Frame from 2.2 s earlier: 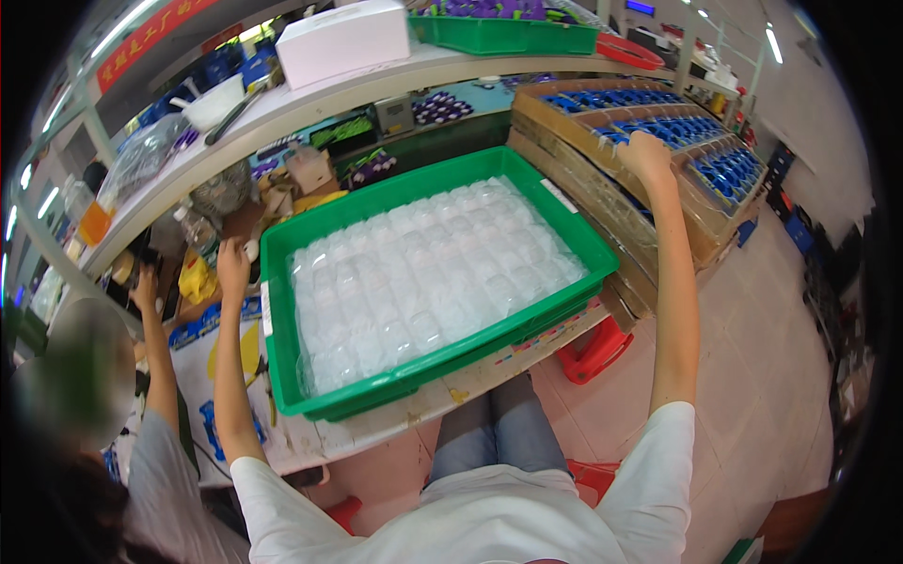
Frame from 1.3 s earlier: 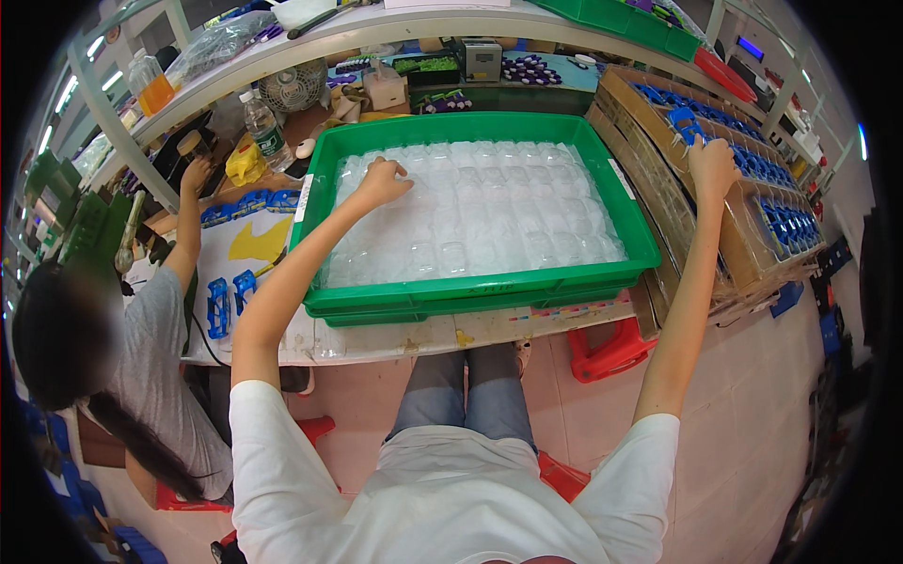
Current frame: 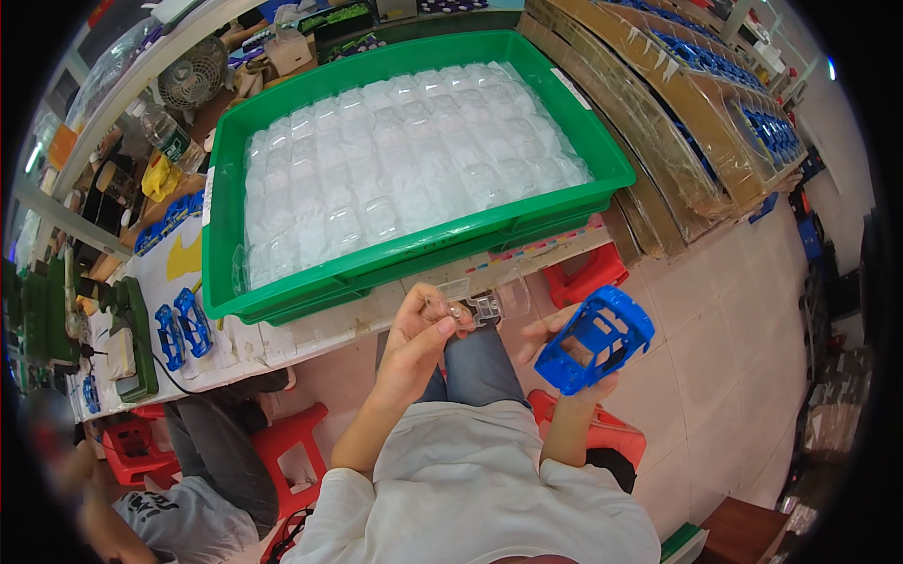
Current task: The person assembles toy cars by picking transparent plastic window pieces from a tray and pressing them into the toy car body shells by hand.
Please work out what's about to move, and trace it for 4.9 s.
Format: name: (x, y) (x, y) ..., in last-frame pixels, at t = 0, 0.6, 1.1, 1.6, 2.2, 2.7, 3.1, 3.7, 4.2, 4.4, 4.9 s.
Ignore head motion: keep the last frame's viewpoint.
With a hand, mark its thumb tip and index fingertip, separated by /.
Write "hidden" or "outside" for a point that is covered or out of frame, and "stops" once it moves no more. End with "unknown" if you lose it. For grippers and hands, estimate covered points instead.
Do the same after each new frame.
blue toy car body shell: (594, 340) (603, 329) (610, 316) (587, 314) (601, 316) (607, 313) (628, 325) (601, 303) (578, 301) (571, 304) (555, 303)
clear plastic window piece: (488, 303) (503, 302) (512, 301) (516, 297) (520, 294) (516, 297) (549, 335) (565, 314) (568, 326) (564, 325) (554, 310)
left hand: (448, 324)/(440, 309) (465, 318)/(456, 307) (476, 320)/(466, 306) (488, 318)/(482, 300) (487, 312)/(482, 295) (480, 311)/(475, 295) (530, 325)/(532, 318) (526, 345)/(551, 340) (532, 366)/(548, 357) (524, 362)/(549, 352) (524, 353)/(552, 343)
right hand: (619, 372)/(559, 309) (617, 371)/(575, 296) (630, 352)/(583, 271) (611, 348)/(559, 285) (632, 346)/(565, 293) (626, 341)/(587, 281) (654, 345)/(604, 299) (639, 307)/(591, 284) (618, 304)/(550, 285) (614, 308)/(546, 285) (596, 309)/(531, 287)

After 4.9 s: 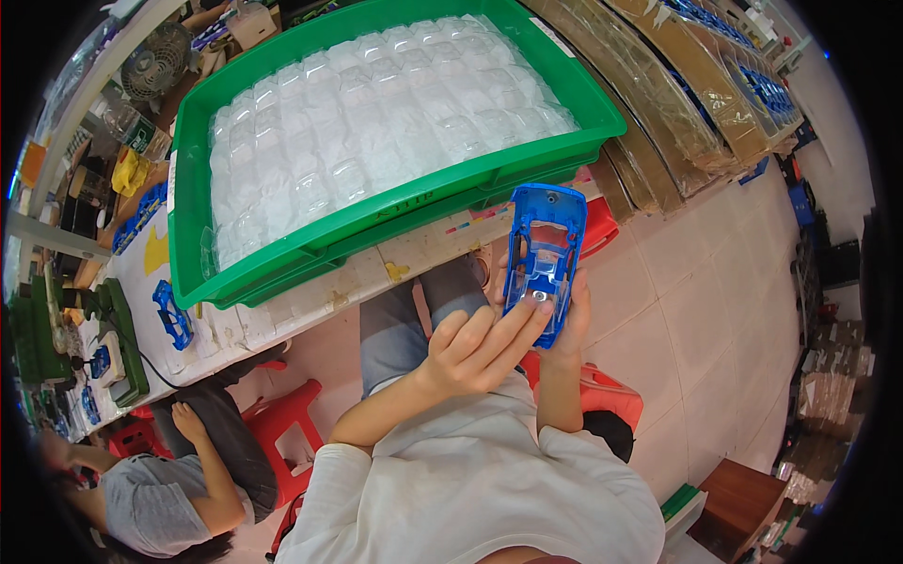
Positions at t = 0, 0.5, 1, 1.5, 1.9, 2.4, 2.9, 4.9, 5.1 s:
blue toy car body shell: (543, 264) (528, 263) (459, 278) (457, 278) (456, 277) (459, 278) (440, 276) (260, 328) (171, 318)
clear plastic window piece: (542, 272) (526, 270) (463, 279) (458, 280) (458, 277) (461, 278) (444, 277) hidden hidden
left hand: (511, 320)/(541, 308) (527, 337)/(525, 285) (450, 263)/(451, 252) (449, 271)/(449, 254) (448, 267)/(448, 252) (447, 266)/(446, 253) (433, 260)/(428, 254) (266, 313)/(271, 291) (154, 315)/(169, 280)
right hand: (588, 270)/(516, 247) (575, 268)/(515, 239) (479, 285)/(463, 266) (466, 267)/(467, 270) (466, 265)/(472, 270) (467, 266)/(470, 271) (460, 285)/(458, 266) (526, 269)/(517, 191) outside

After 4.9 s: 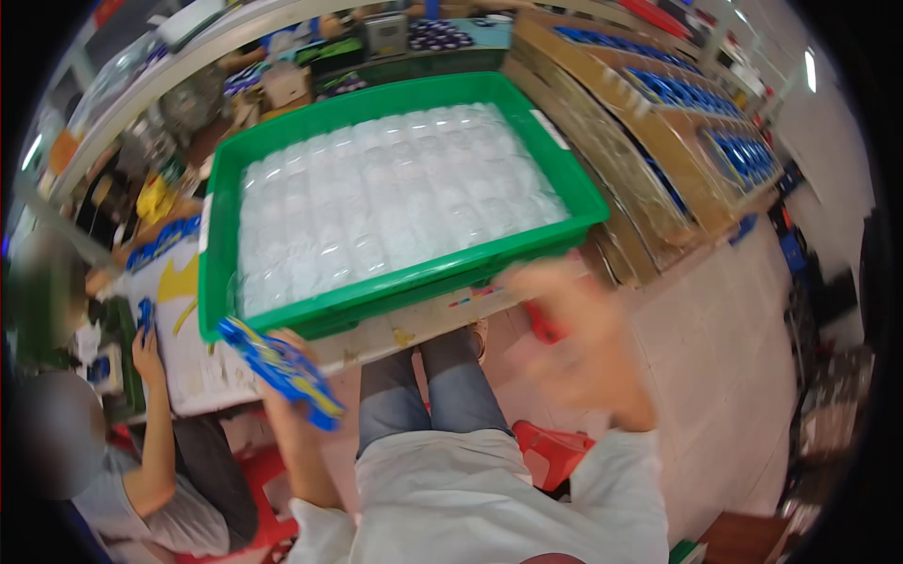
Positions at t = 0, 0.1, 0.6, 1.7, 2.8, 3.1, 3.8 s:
blue toy car body shell: (281, 372) (190, 347) (178, 347) (154, 313) stops
blue toy car body shell: hidden hidden hidden (585, 179) (483, 408) (460, 423) (423, 446)
clear plastic window piece: hidden hidden hidden (206, 256) (455, 320) (428, 334) (387, 361)
yellow cloth: (178, 282) (178, 282) (178, 282) (178, 282) (178, 282) (178, 282) (223, 256)
left hand: (290, 360)/(295, 341) (175, 341)/(193, 313) (171, 347)/(171, 354) (202, 253)/(194, 248) (360, 347)/(361, 353) (226, 365)/(237, 355) (208, 252)/(198, 260)
right hand: (521, 339)/(518, 278) (656, 80)/(657, 63) (631, 79)/(640, 80) (619, 212)/(590, 178) (519, 386)/(464, 333) (494, 398)/(437, 348) (453, 426)/(404, 364)

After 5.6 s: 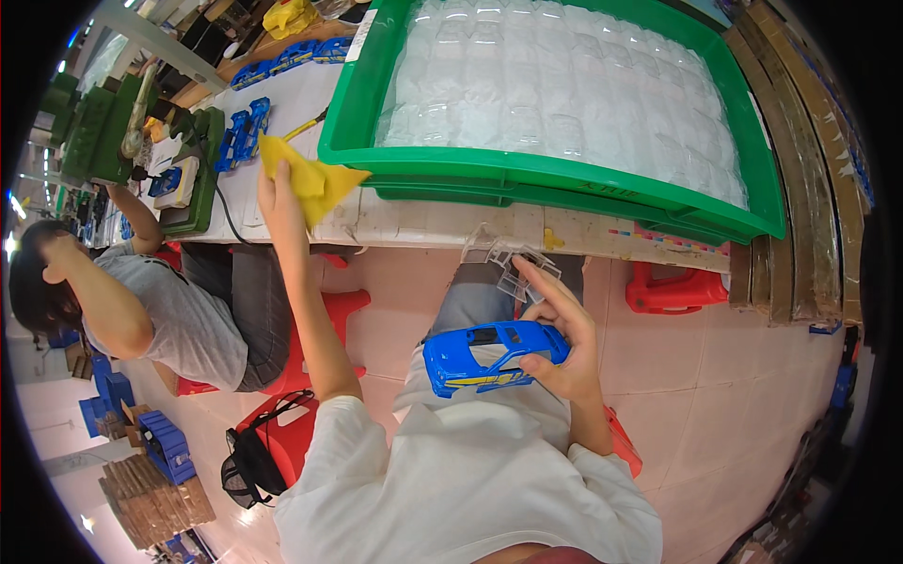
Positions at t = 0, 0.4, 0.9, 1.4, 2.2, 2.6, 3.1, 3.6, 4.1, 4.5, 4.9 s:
blue toy car body shell: (494, 357) (485, 359) (496, 363) (563, 281) (584, 281) (587, 279) (590, 283) (580, 286) stops
clear plastic window piece: (505, 264) (501, 261) (507, 255) (527, 288) (578, 304) (582, 304) (585, 304) (579, 299) (580, 293) stops
yellow cloth: (310, 180) (333, 175) stops
left hand: (286, 162)/(290, 154) (335, 180)/(328, 168) (507, 292)/(513, 265) (502, 336)/(514, 337) (544, 356)/(552, 356) (551, 351)/(558, 355) (551, 354)/(558, 358) (554, 342)/(560, 340) (572, 349)/(577, 310) (577, 343)/(579, 286) (583, 351)/(587, 288)
right hand: (516, 358)/(534, 266) (511, 360)/(520, 267) (542, 349)/(517, 275) (598, 275)/(542, 254) (624, 284)/(572, 255) (628, 285)/(580, 254) (630, 286)/(578, 255) (627, 290)/(572, 257) (615, 289)/(580, 258) (612, 296)/(580, 261) (616, 299)/(582, 262)

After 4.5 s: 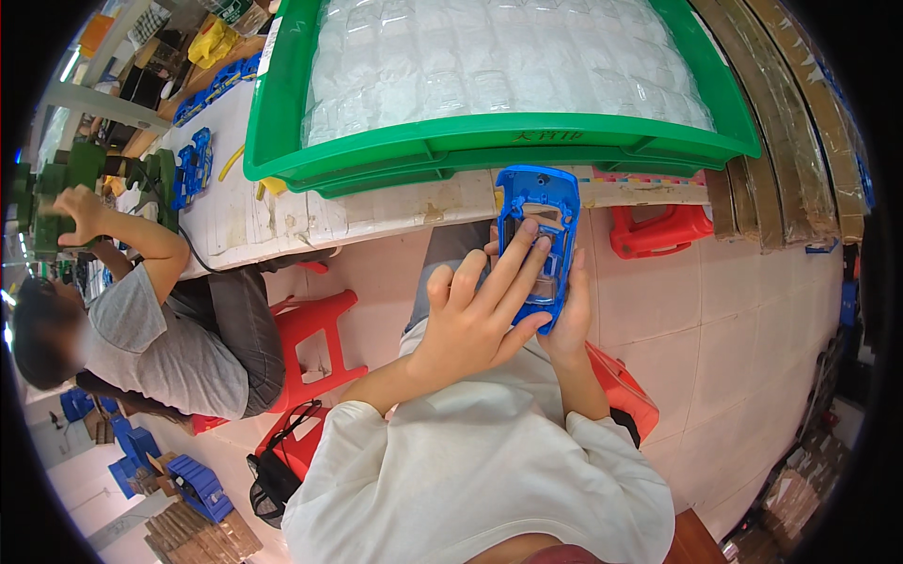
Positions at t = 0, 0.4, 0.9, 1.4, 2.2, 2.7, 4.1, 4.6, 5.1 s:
blue toy car body shell: (535, 247) (542, 245) (531, 251) (532, 247) (503, 264) (500, 250) (481, 227) stops
clear plastic window piece: (536, 254) (542, 252) (534, 257) (534, 255) (508, 266) (503, 250) (487, 229) stops
left hand: (544, 307)/(534, 246) (552, 315)/(543, 247) (544, 318)/(533, 251) (544, 311)/(534, 245) (493, 259)/(471, 198) (491, 236)/(495, 218) (495, 239)/(480, 209) stops
right hand: (576, 250)/(536, 218) (581, 252)/(539, 219) (577, 255)/(523, 222) (576, 250)/(522, 220) (564, 261)/(494, 228) (509, 240)/(512, 230) (504, 246)/(510, 238) stops

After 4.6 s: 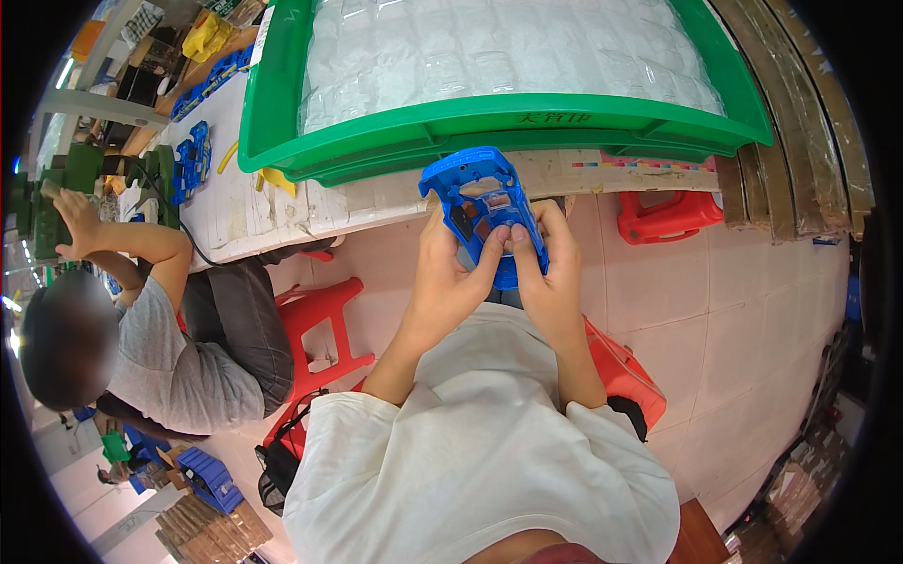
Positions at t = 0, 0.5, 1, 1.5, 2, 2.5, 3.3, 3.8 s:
blue toy car body shell: (487, 217) (489, 219) (503, 227) (503, 230) (503, 235) (503, 237) (510, 221) (480, 235)
clear plastic window piece: (492, 219) (494, 220) (503, 227) (505, 230) (503, 235) (503, 238) (507, 221) (482, 232)
left hand: (503, 232)/(487, 199) (502, 229)/(490, 195) (493, 217)/(490, 209) (496, 216)/(492, 206) (495, 218)/(497, 202) (494, 224)/(493, 208) (494, 209)/(489, 207) (472, 238)/(456, 234)
right hand: (515, 233)/(518, 224) (514, 232)/(513, 226) (513, 213)/(522, 211) (516, 212)/(529, 215) (514, 217)/(527, 220) (514, 220)/(527, 226) (514, 207)/(529, 215) (480, 222)/(484, 187)

